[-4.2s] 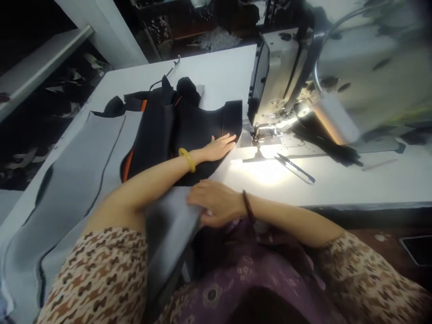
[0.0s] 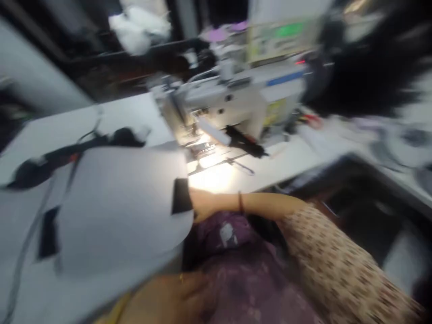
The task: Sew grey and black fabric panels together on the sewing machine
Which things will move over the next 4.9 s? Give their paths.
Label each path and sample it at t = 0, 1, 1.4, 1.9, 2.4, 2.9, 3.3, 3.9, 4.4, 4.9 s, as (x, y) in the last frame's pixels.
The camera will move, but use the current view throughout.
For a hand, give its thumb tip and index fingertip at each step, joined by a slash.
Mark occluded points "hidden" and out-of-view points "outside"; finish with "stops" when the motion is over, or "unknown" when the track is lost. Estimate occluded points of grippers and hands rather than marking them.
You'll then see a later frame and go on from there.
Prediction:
grey fabric panel with black tabs: (121, 209) (126, 224) (131, 211) (135, 217) (138, 214) (138, 212) (135, 216) (140, 226) (143, 220) (142, 220)
left hand: (189, 311)/(212, 300) (175, 155)/(169, 152) (176, 151)/(174, 149) (178, 156)/(177, 156) (179, 156)/(176, 156) (180, 156)/(176, 155) (181, 155)/(178, 155) (190, 155)/(187, 155) (188, 154)/(186, 155) (187, 152)/(188, 155)
right hand: (188, 222)/(183, 211) (186, 223)/(188, 224) (180, 227)/(181, 229) (185, 218)/(188, 221) (185, 213)/(179, 213) (187, 213)/(184, 214) (183, 215)/(184, 211) (202, 215)/(200, 211) (203, 212)/(201, 208) (204, 211)/(203, 209)

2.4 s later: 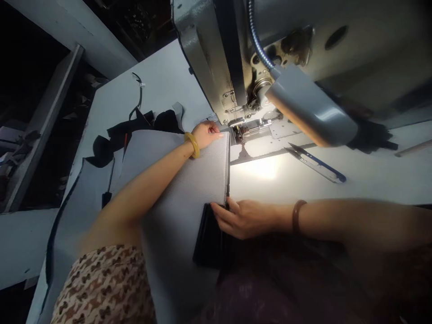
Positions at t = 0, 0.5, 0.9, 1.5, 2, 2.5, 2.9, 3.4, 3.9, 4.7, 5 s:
grey fabric panel with black tabs: (177, 207) (177, 206) (173, 208) (175, 222) (178, 216) (177, 215) (172, 217) (181, 214) (180, 230) (191, 207) (188, 206)
large grey and black fabric cover: (82, 205) (82, 205) (82, 205) (82, 205) (82, 205) (82, 205) (82, 205) outside outside (120, 278) (120, 260)
left hand: (222, 135)/(217, 134) (222, 135)/(217, 134) (223, 134)/(219, 133) (235, 135)/(231, 135) (232, 134)/(231, 136) (232, 131)/(233, 134) (237, 179)/(243, 165) (225, 193)/(237, 179) (235, 194)/(240, 179) (239, 197)/(243, 182) (244, 199)/(249, 185)
right hand: (226, 220)/(219, 215) (228, 220)/(225, 216) (224, 223)/(225, 215) (248, 231)/(246, 222) (250, 228)/(247, 218) (252, 227)/(249, 220) (252, 213)/(251, 211) (245, 258)/(251, 265) (266, 263)/(263, 273) (259, 235)/(261, 242) (260, 235)/(264, 245)

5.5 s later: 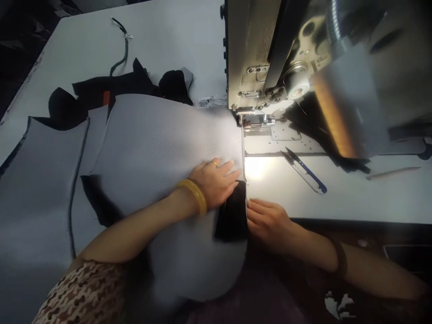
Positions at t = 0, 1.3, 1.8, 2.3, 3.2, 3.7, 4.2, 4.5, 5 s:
grey fabric panel with black tabs: (169, 180) (187, 128) (200, 132) (183, 122) (163, 167) (163, 167) (197, 132) (191, 126) (196, 125)
large grey and black fabric cover: (61, 221) hidden (88, 209) (103, 232) (122, 264) outside (92, 204) (101, 204) (83, 207)
left hand: (236, 182)/(237, 174) (228, 143)/(226, 147) (232, 152)/(234, 147) (235, 136)/(234, 138) (179, 220)/(173, 195) (257, 249)/(225, 259) (252, 256)/(228, 250) (265, 260)/(237, 255) (235, 153)/(238, 143)

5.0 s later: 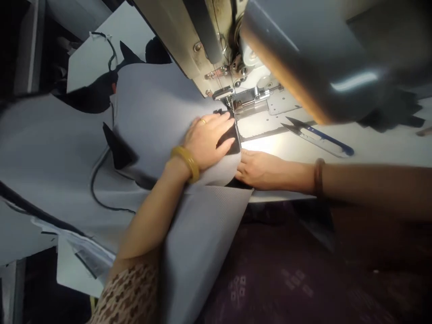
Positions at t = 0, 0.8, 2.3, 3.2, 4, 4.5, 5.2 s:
grey fabric panel with black tabs: (169, 126) (151, 129) (154, 120) (158, 122) (149, 127) (150, 125) (151, 121)
large grey and black fabric cover: (115, 212) (143, 211) (143, 218) (146, 218) (146, 214) (150, 210) (152, 205)
left hand: (228, 141)/(232, 128) (227, 131)/(233, 118) (222, 163)/(226, 143) (222, 136)/(231, 119) (231, 131)/(235, 125) (227, 121)/(233, 120) (229, 164)/(230, 146)
right hand: (236, 172)/(234, 172) (238, 172)/(238, 173) (235, 167)/(227, 163) (236, 166)/(240, 170) (242, 162)/(241, 164) (244, 156)/(241, 159) (242, 163)/(241, 162)

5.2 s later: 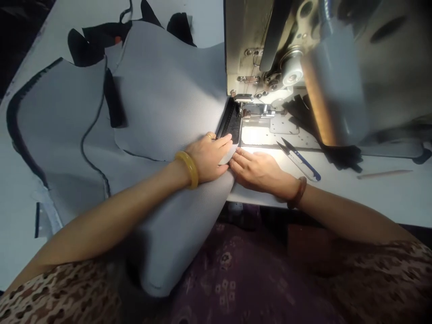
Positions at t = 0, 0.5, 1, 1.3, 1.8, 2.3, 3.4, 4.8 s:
grey fabric panel with black tabs: (172, 95) (177, 96) (182, 94) (181, 91) (180, 79) (182, 67) (175, 60) (175, 60)
large grey and black fabric cover: (135, 180) (134, 181) (138, 172) (135, 168) (138, 154) hidden (136, 174) (149, 142)
left hand: (225, 162)/(229, 147) (219, 149)/(232, 146) (222, 151)/(231, 153) (223, 151)/(229, 154) (225, 137)/(227, 142) (227, 122)/(229, 128) (196, 151)/(204, 139) (219, 193)/(197, 187)
right hand: (237, 164)/(234, 164) (239, 166)/(234, 164) (239, 168)/(235, 166) (239, 168)/(235, 166) (241, 152)/(235, 153) unknown

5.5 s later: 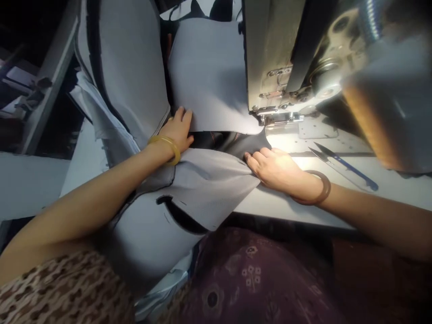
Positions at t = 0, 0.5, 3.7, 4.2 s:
large grey and black fabric cover: (155, 171) (158, 181) (160, 179) (144, 184)
left hand: (191, 137)/(191, 112) (197, 117)/(193, 135) (209, 157)/(205, 123) (215, 165)/(187, 171)
right hand: (255, 163)/(248, 157) (255, 164)/(250, 156) (253, 180)/(253, 171) (169, 247)/(181, 208)

